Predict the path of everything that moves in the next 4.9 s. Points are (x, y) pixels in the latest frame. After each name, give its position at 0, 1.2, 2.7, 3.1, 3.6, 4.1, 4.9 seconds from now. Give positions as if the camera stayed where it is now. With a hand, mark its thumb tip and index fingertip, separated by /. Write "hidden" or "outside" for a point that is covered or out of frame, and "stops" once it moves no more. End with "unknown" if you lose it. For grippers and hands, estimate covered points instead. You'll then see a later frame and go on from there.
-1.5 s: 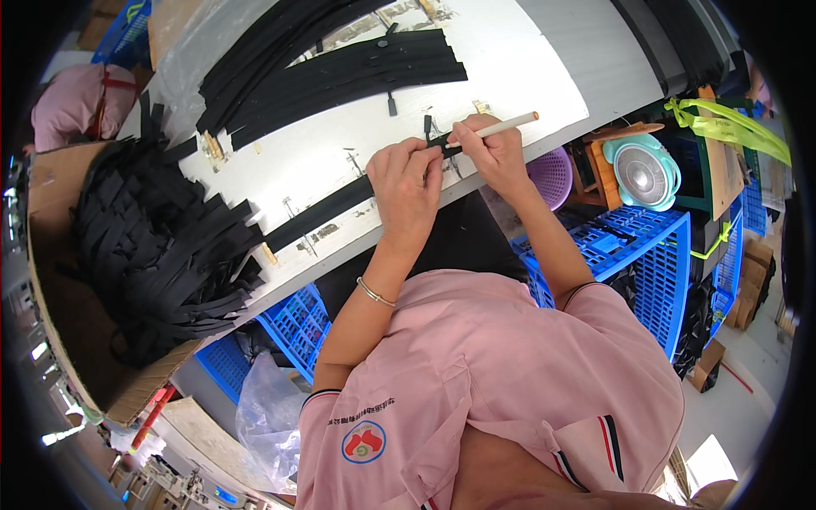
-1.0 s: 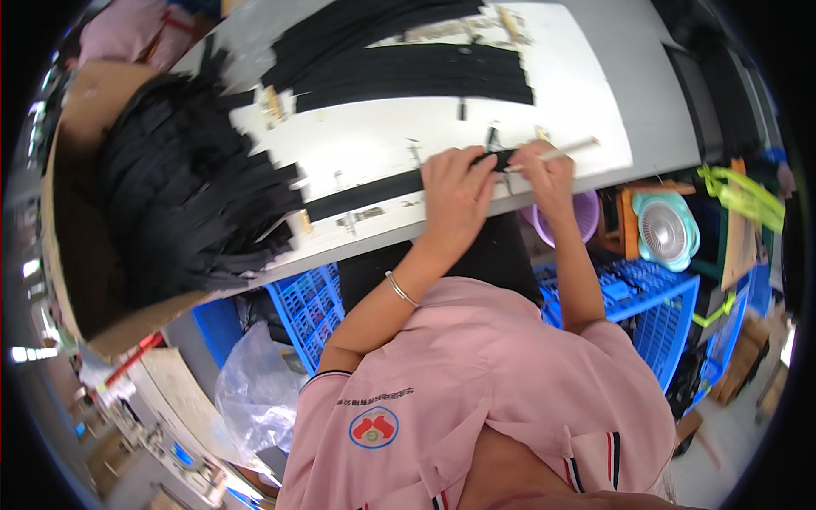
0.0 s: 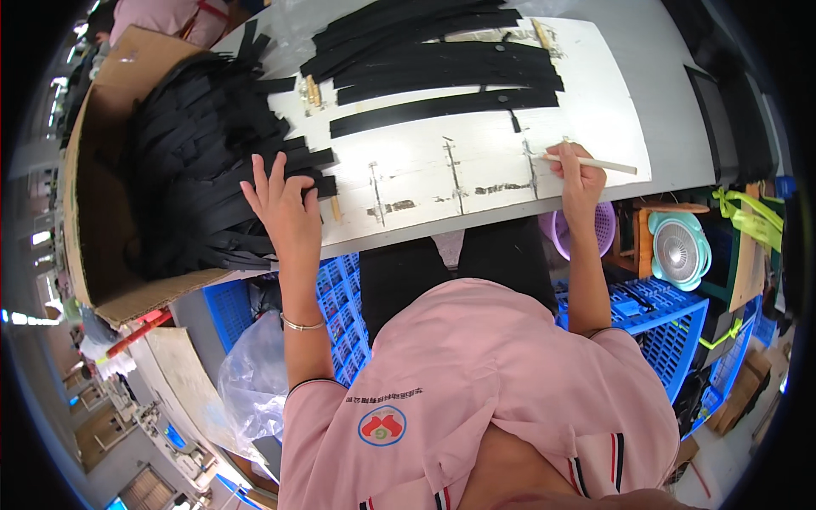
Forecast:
white marking pencil: (589, 162) (564, 209) (434, 176) (430, 183) (509, 169) (502, 172) (531, 174)
left hand: (312, 191)/(308, 181) (415, 234)/(387, 200) (412, 223)/(379, 195) (411, 223)/(379, 195) (405, 223)/(375, 196) (439, 205)/(431, 183) (446, 190)/(444, 182)
right hand: (563, 146)/(548, 151) (556, 187)/(565, 168) (398, 178)/(397, 178) (396, 189)/(398, 193) (476, 156)/(470, 162) (466, 160)/(465, 166) (490, 172)/(486, 183)

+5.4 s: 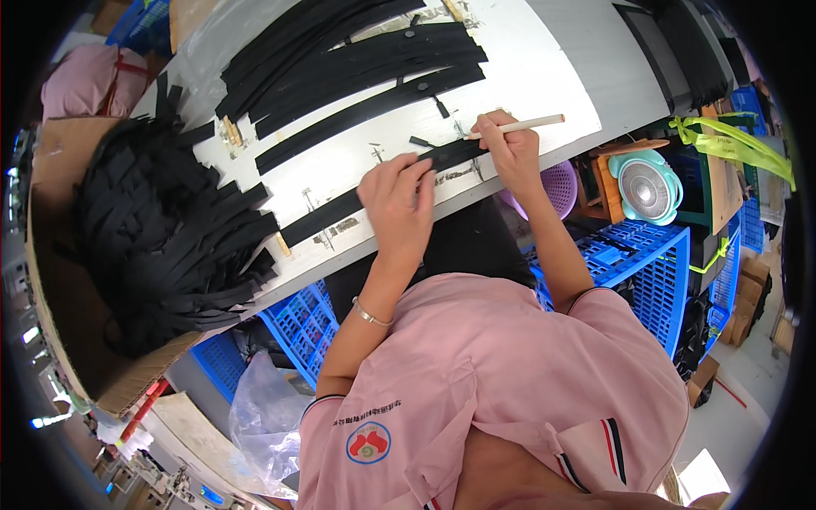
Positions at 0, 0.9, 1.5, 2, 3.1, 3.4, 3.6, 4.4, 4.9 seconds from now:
white marking pencil: (515, 126) (504, 131) (536, 132) (527, 128) (519, 176) (509, 184) (504, 185) (512, 177) (521, 174)
black zipper strip: (366, 110) (366, 110) (362, 105) (365, 85) (365, 85) (365, 85) (365, 85) hidden hidden
black zipper strip: (388, 173) (388, 173) (372, 135) (374, 111) stops
left hand: (429, 177)/(428, 165) (455, 160)/(452, 150) (423, 146)/(406, 115) (263, 208)/(260, 178) (415, 205)/(397, 172) (422, 207)/(400, 175) (427, 208)/(402, 176) (366, 235)/(322, 210) (361, 238)/(316, 215)
right hand: (479, 120)/(473, 129) (470, 133)/(472, 143) (504, 120)/(492, 130) (491, 118)/(482, 127) (494, 166)/(499, 127) (488, 170)/(496, 141) (485, 170)/(492, 141) (496, 156)/(494, 132) (505, 154)/(499, 131)

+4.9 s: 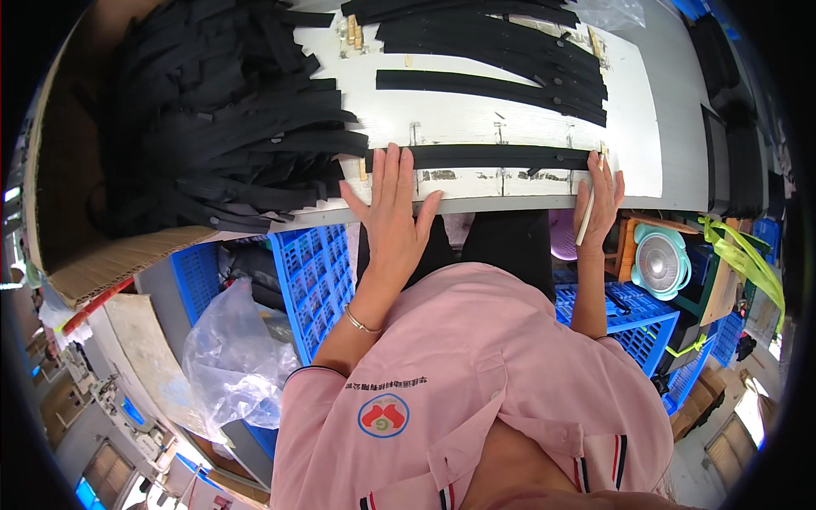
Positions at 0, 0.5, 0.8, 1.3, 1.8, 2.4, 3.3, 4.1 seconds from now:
white marking pencil: (590, 204) (594, 200) (530, 172) (472, 147) (468, 153) (551, 151) (543, 152) (607, 147)
right hand: (583, 182)/(589, 160) (589, 174)/(591, 153) (495, 150)/(484, 133) (433, 144)/(428, 143) (428, 156)/(427, 160) (510, 139)/(501, 142) (511, 139)/(504, 144) (581, 134)/(568, 141)

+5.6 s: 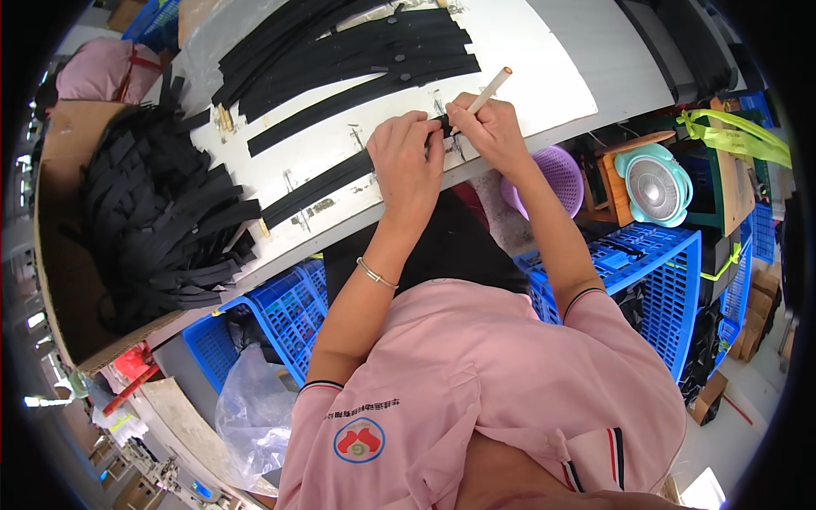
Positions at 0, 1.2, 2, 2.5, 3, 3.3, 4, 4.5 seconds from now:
white marking pencil: (482, 99) (514, 96) (456, 180) (513, 160) (478, 154) (341, 161) (338, 165) (370, 151)
black zipper strip: hidden hidden (316, 180) (373, 159) stops
left hand: (438, 135)/(436, 128) (280, 212)/(285, 178) (434, 153)/(423, 119) (354, 211)/(320, 183) (332, 223)/(296, 202) stops
right hand: (449, 109)/(453, 121) (479, 92)/(468, 102) (441, 157)/(441, 133) (500, 141)/(497, 113) (440, 130)/(435, 105) (305, 175)/(306, 175) (309, 185)/(316, 188) (332, 166)/(336, 177)

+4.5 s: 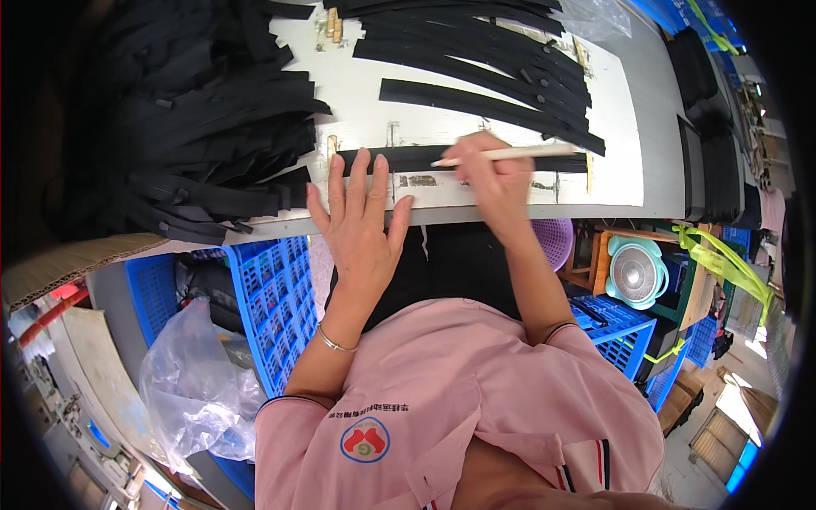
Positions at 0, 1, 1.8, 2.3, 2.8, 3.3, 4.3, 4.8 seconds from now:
white marking pencil: (505, 154) (533, 152) (576, 163) (598, 160) (633, 178) (590, 165) (602, 172) (605, 170)
black zipper strip: (459, 157) (459, 157) (459, 157) (459, 157) (459, 157) (459, 157) (494, 110) (469, 36)
bunch of black zipper strips: (478, 42) (478, 42) (478, 42) (478, 42) (478, 42) (478, 42) (487, 55) (469, 12)
left hand: (405, 202)/(382, 162) (473, 168)/(474, 157) (465, 166)/(466, 159) (520, 175)/(526, 163) (531, 169)/(533, 163) (531, 173)/(537, 161) (527, 131)/(534, 81) (521, 55)/(510, 16)
right hand: (457, 145)/(447, 157) (500, 136)/(492, 142) (543, 147)/(530, 157) (576, 141)/(559, 151) (626, 158)/(606, 156) (564, 148)/(554, 152) (577, 155)/(564, 169) (585, 151)/(569, 159)

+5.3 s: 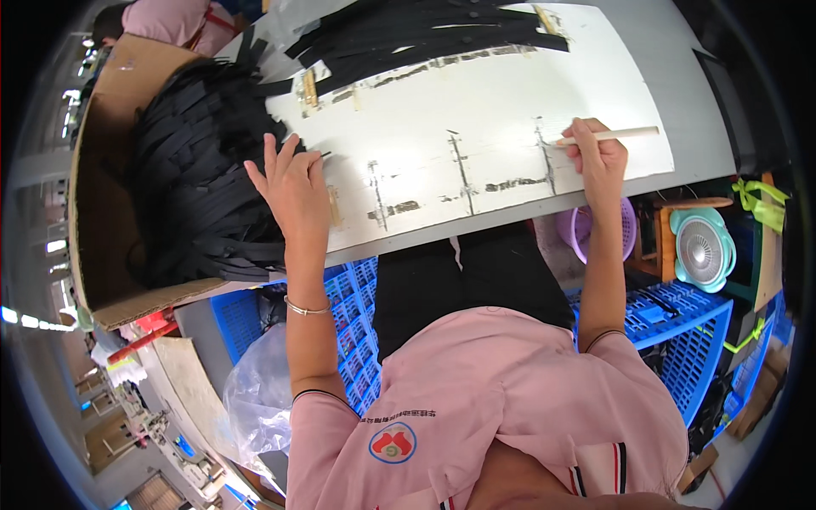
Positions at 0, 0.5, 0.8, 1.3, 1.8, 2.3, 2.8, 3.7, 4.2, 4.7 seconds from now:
white marking pencil: (604, 135) (556, 196) (553, 206) (596, 204) (515, 178) (432, 169) (432, 174) (523, 145) (518, 150) (515, 157)
black zipper strip: hidden (395, 173) (422, 169) (464, 170) stops
left hand: (315, 161)/(315, 161) (515, 176)/(511, 138) (475, 192)/(464, 149) (418, 228)/(381, 193) (419, 231)/(377, 198) (424, 231)/(381, 197) (424, 231)/(381, 196) (438, 234)/(389, 188) (479, 226)/(447, 179) (471, 221)/(443, 180)
right hand: (575, 122)/(564, 134) (533, 167)/(539, 138) (536, 192)/(547, 157) (578, 183)/(588, 156) (480, 160)/(465, 142) (393, 175)/(392, 175) (393, 185)/(396, 191) (483, 140)/(476, 151) (479, 149)/(473, 163) (476, 164)/(471, 176)

